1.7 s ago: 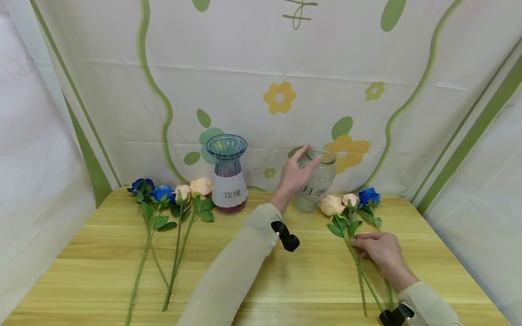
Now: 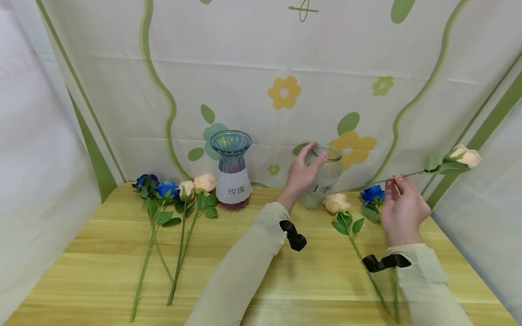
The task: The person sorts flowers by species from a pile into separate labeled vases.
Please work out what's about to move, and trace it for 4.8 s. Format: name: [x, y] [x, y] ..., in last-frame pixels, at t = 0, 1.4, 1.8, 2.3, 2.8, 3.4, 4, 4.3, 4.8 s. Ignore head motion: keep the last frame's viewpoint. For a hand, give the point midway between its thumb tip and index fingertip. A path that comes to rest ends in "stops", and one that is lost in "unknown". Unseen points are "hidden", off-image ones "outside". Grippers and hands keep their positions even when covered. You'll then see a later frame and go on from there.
small peach rose: [434, 169] [417, 149] [402, 139] [378, 128] [346, 137] stops
right hand: [405, 175] [371, 145] [361, 144] [348, 146] [352, 152] [356, 192] [357, 235] [355, 243] [353, 245]

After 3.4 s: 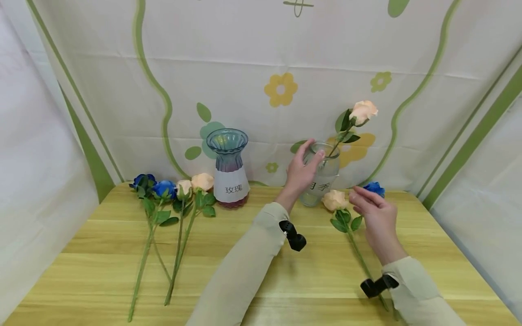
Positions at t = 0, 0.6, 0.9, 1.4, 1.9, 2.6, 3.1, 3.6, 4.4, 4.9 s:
large peach rose: [345, 224] [345, 224] [345, 224] [344, 228] [342, 228] [370, 200] [408, 179] [428, 160] [408, 144] [381, 140]
right hand: [354, 190] [356, 233] [354, 241] [351, 243] [353, 237] [364, 208] [390, 183] [409, 160] [384, 145] [355, 143]

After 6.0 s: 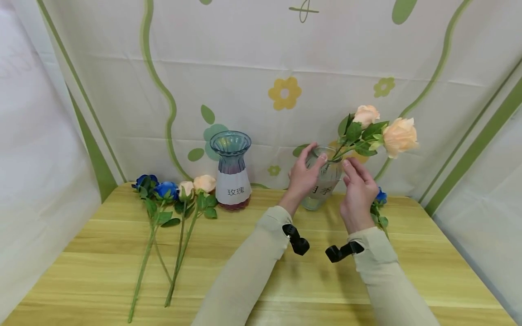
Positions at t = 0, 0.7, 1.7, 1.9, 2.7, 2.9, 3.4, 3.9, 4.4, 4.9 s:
large peach rose: [197, 207] [197, 207] [197, 207] [197, 207] [197, 207] [197, 208] [200, 204] [190, 182] [178, 169] [189, 162]
left hand: [322, 147] [322, 147] [278, 171] [245, 185] [192, 223] [192, 227] [197, 224] [200, 205] [207, 183] [229, 163]
right hand: [350, 157] [345, 162] [342, 178] stops

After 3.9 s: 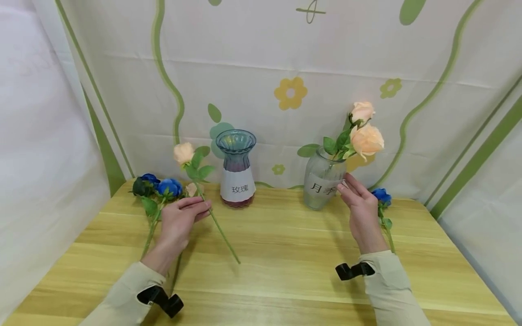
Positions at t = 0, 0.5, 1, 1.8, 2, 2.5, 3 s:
large peach rose: [196, 179] [185, 166] [195, 159] [233, 138] [240, 131] [254, 123] [274, 120]
left hand: [205, 201] [212, 180] [234, 161] [268, 140] [275, 137] [287, 134] [304, 136]

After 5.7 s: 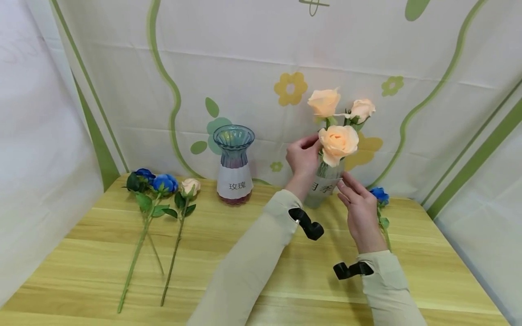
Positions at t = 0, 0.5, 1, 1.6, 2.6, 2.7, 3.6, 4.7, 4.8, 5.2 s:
small peach rose: [184, 211] [184, 211] [184, 211] [184, 211] [185, 213] [186, 214] [192, 212] [177, 161] [183, 158] [210, 140]
left hand: [324, 134] [291, 144] [242, 169] [178, 201] [181, 229] [181, 229] [186, 228] [200, 179] [207, 172] [242, 148]

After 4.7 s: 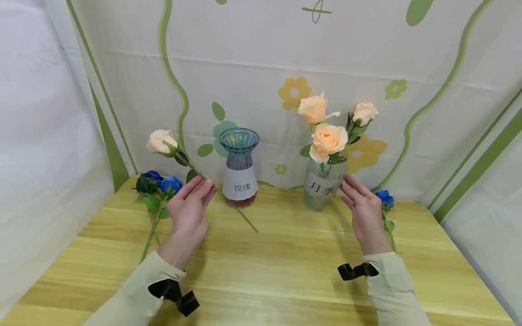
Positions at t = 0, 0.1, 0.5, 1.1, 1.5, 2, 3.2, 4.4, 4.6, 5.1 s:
small peach rose: [184, 161] [189, 158] [215, 141] [240, 130] [261, 127] [286, 128] [316, 130] stops
left hand: [206, 179] [213, 172] [246, 149] [272, 131] [289, 131] [308, 138] [323, 141] [227, 157] [218, 143] [229, 133]

